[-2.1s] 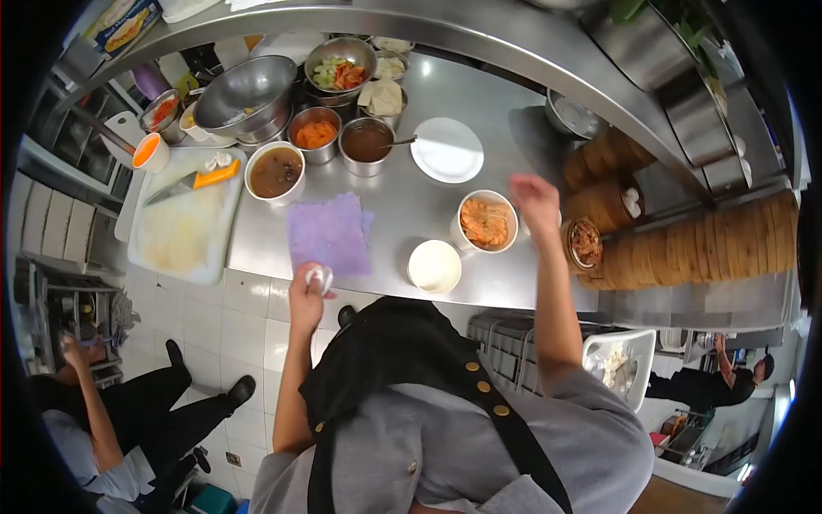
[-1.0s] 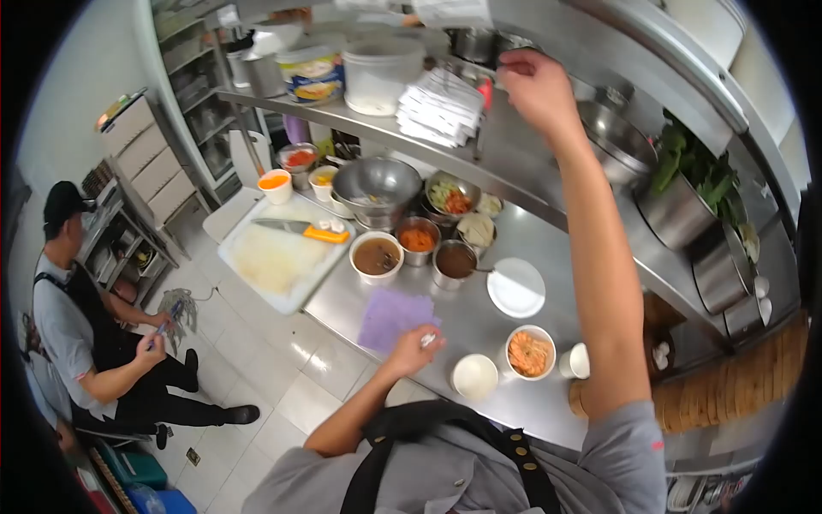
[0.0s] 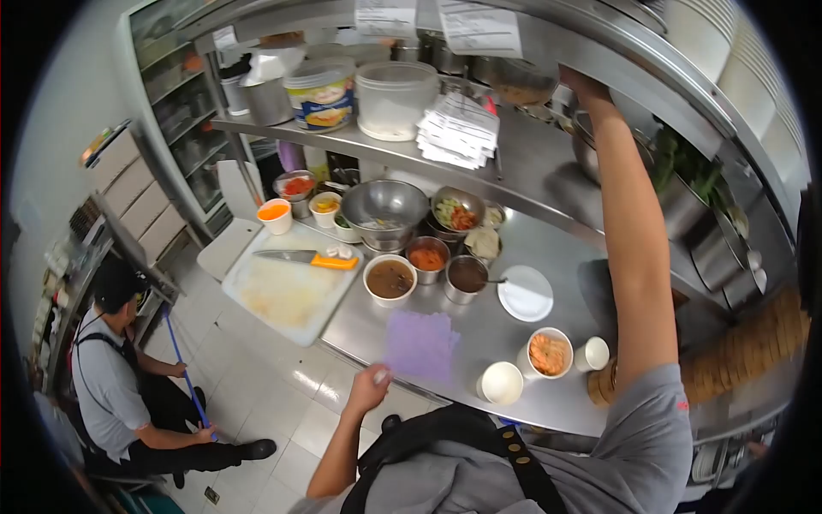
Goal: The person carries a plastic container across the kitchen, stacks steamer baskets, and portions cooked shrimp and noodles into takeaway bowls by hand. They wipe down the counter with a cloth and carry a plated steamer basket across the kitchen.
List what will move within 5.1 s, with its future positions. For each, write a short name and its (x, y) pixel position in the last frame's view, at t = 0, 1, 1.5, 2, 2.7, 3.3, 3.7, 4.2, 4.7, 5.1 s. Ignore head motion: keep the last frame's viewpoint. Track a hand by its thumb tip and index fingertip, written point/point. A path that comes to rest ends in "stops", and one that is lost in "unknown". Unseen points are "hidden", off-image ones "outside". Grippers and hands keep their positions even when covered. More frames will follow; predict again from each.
clear plastic tub of fried garlic and chili: (524, 80) (583, 404) (576, 394) (576, 394) (576, 394) (576, 394) (580, 393) (565, 402) (558, 403) (536, 399)
small white paper cup: (592, 355) (592, 355) (593, 350) (513, 299) (488, 310) stops
wide empty white paper cup: (501, 383) (498, 375) (493, 354) (484, 346) stops
small crumpled white paper: (381, 375) (485, 355) (469, 344) hidden hidden (500, 399) hidden hidden hidden hidden
left hand: (389, 376)/(387, 369) (490, 363)/(489, 352) (479, 350)/(476, 343) (413, 332)/(411, 320) (382, 338)/(377, 320) (512, 401)/(516, 401) (572, 398)/(561, 403) (552, 402)/(548, 405) (544, 396)/(535, 399) (527, 387)/(516, 392)
right hand: (566, 55)/(568, 61) (599, 422)/(601, 418) (600, 358)/(604, 350) (521, 312)/(522, 312) (410, 368)/(402, 346) (569, 425)/(568, 420) (600, 401)/(605, 399) (592, 410)/(595, 404) (578, 398)/(574, 380) (554, 397)/(548, 381)

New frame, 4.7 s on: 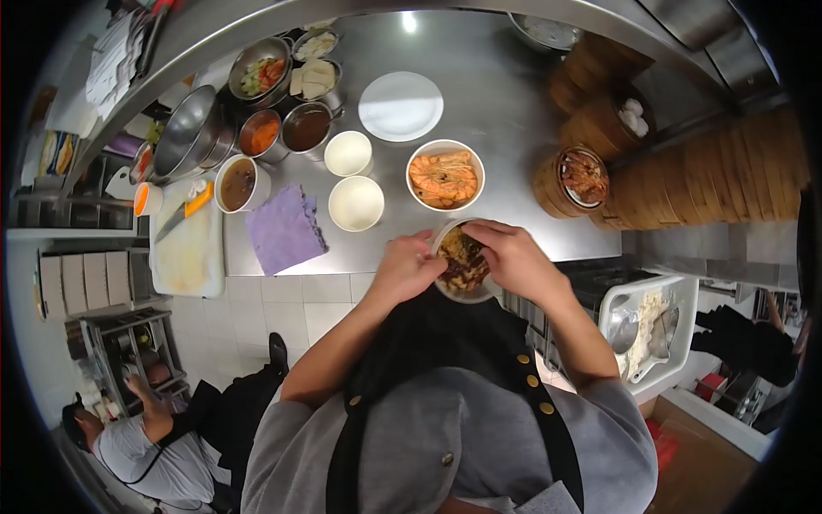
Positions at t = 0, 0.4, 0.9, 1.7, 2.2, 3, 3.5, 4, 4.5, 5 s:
clear plastic tub of fried garlic and chili: (465, 261) (430, 262) (418, 264) (433, 252) (438, 254) (441, 260) stops
left hand: (438, 258)/(430, 262) (401, 255)/(391, 265) (386, 257)/(378, 265) (403, 241)/(395, 247) (410, 244)/(401, 252) (415, 250)/(404, 259) stops
right hand: (489, 252)/(468, 227) (450, 258)/(428, 239) (435, 271)/(422, 247) (436, 190)/(434, 186) (464, 180)/(451, 171) (436, 273)/(431, 251) (429, 242)/(426, 228) (459, 167)/(456, 164) (453, 140)/(446, 140) (445, 173)/(435, 160)

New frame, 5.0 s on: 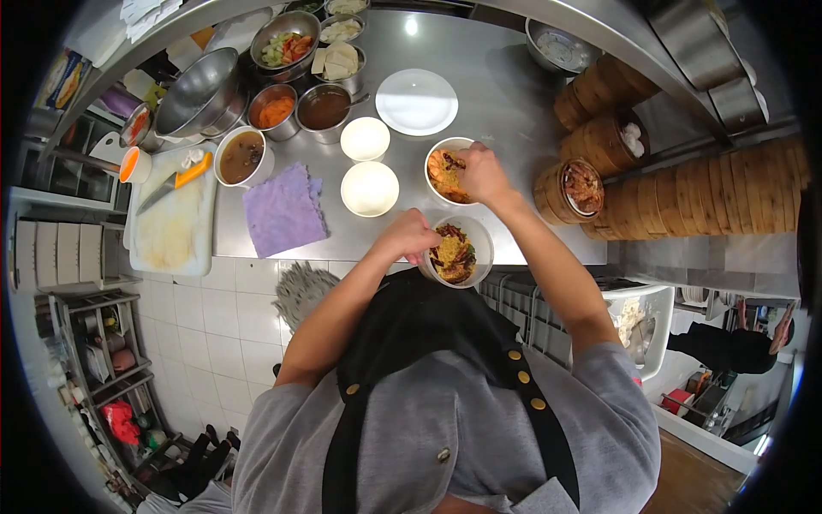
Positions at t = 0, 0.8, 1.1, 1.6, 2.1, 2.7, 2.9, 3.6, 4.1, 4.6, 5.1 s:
white paper bowl of shrimp: (451, 171) (451, 171) (451, 171) (451, 171) (451, 171) (464, 159) (470, 154) (462, 159) (441, 167) (372, 290) (327, 387)
clear plastic tub of fried garlic and chili: (456, 252) (454, 249) (456, 248) (463, 247) (476, 247) (486, 239) stops
left hand: (436, 238)/(424, 247) (430, 237)/(418, 246) (434, 236)/(421, 244) (446, 232)/(433, 240) (457, 236)/(447, 244) (440, 177)/(445, 185) (443, 169)/(447, 177) (432, 171)/(435, 177) (409, 178)/(414, 187) (358, 293)/(364, 294) (329, 368)/(341, 376)
right hand: (465, 167)/(457, 155) (442, 248)/(446, 235) (436, 257)/(434, 245) (471, 204)/(466, 196) (485, 151)/(474, 147) (486, 247)/(492, 242) (481, 247)/(492, 239) (495, 228)/(497, 224) (486, 143)/(477, 129) (401, 208)/(385, 210) (330, 338)/(315, 341)

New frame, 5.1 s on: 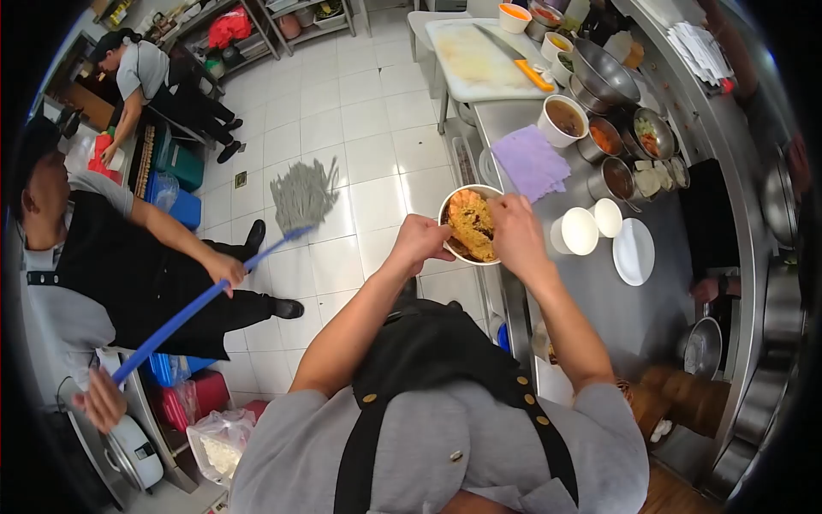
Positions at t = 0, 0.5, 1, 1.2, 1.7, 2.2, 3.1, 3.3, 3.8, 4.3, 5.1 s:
white paper bowl of shrimp: (473, 225) (421, 150) (390, 60) (366, 33) (276, 35) (239, 32) (116, 161) (111, 170) (105, 170) hidden hidden
left hand: (449, 228)/(445, 241) (413, 166)/(402, 176) (368, 89)/(373, 93) (349, 66)/(353, 69) (273, 63)/(273, 64) (240, 52)/(242, 54) (120, 170)/(122, 175) (116, 179)/(117, 182) (225, 100)/(226, 99) (361, 22)/(372, 22) (436, 114)/(445, 129)
right hand: (495, 223)/(487, 210) (462, 144)/(451, 130) (420, 25)/(408, 15) (389, 7)/(373, 0) outside (245, 19)/(228, 21) (323, 34)/(326, 33) (298, 40)/(305, 38) (299, 40)/(310, 39) outside (533, 252)/(554, 282)

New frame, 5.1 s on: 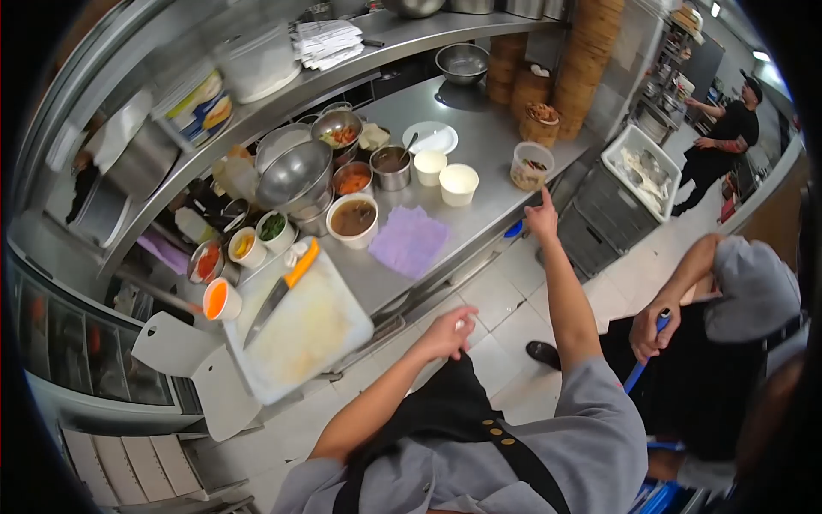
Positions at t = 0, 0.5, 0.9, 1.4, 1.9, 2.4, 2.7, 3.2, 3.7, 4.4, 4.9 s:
clear plastic tub of fried garlic and chili: (530, 167) (516, 85) outside (291, 19) (236, 49) hidden hidden hidden hidden hidden (233, 37)
purple cleaning cloth: (408, 240) (408, 240) (408, 240) (408, 240) (408, 240) (408, 240) (417, 237) (492, 123) (486, 168) (492, 159) (359, 255)
small crumpled white paper: (460, 325) hidden hidden hidden hidden (373, 234) (398, 184) hidden hidden hidden hidden
left hand: (472, 325)/(476, 314) (414, 272)/(414, 268) (397, 244)/(400, 239) (355, 271)/(362, 268) (338, 267)/(344, 263) (376, 228)/(382, 224) (412, 185)/(413, 187) (419, 200)/(422, 202) (439, 200)/(439, 205) (437, 200)/(436, 207) (341, 253)/(358, 245)
right hand: (527, 209)/(541, 186) (548, 102)/(550, 103) outside outside (290, 6)/outside (427, 101)/(416, 95) (405, 246)/(402, 232) (499, 122)/(498, 115) (509, 176)/(499, 172) (489, 162)/(486, 153) (365, 250)/(337, 232)

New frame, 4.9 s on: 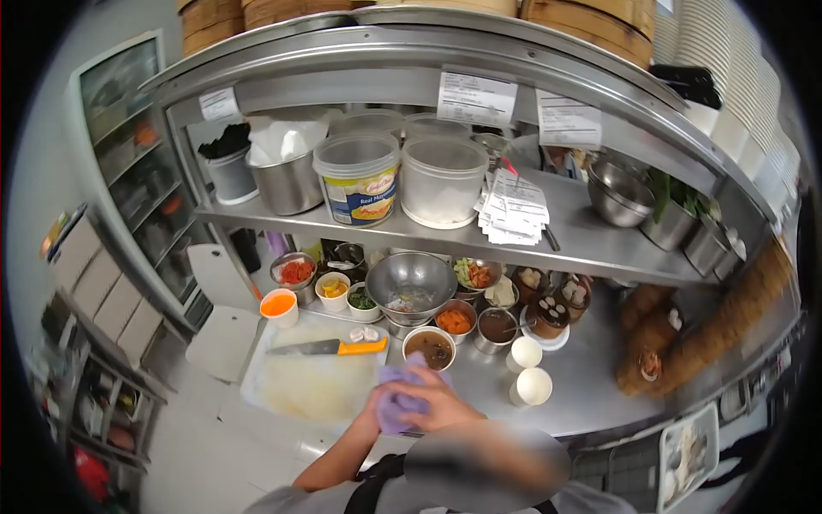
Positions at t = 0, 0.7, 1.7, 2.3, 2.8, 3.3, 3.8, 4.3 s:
purple cleaning cloth: (403, 396) (338, 404) (448, 400) (457, 399) stops
dark bamboo steamer of four dumplings: (548, 316) (548, 316) (548, 316) (548, 316) (551, 320) (583, 344) (590, 369) (590, 369)
bamboo steamer of pale meatballs: (574, 294) (574, 294) (574, 294) (574, 294) (574, 294) (574, 294) (579, 308) (576, 311)
bamboo steamer of yellowish dumplings: (529, 283) (529, 283) (529, 283) (529, 283) (529, 283) (534, 298) (538, 293) (572, 328)
small crumpled white paper: hidden hidden hidden (448, 409) (550, 316) hidden hidden hidden
left hand: (393, 380)/(411, 382) (336, 421)/(336, 412) (383, 117)/(404, 94) (458, 419)/(468, 413) (560, 322)/(560, 322) (526, 287)/(522, 290) (529, 286)/(525, 288) (560, 319)/(558, 320)
right hand: (403, 414)/(395, 385) (339, 390)/(344, 383) (444, 422)/(443, 409) (565, 363)/(562, 357) (567, 325)/(562, 330) (596, 353)/(593, 354) (599, 316)/(598, 320) (595, 315)/(595, 317)

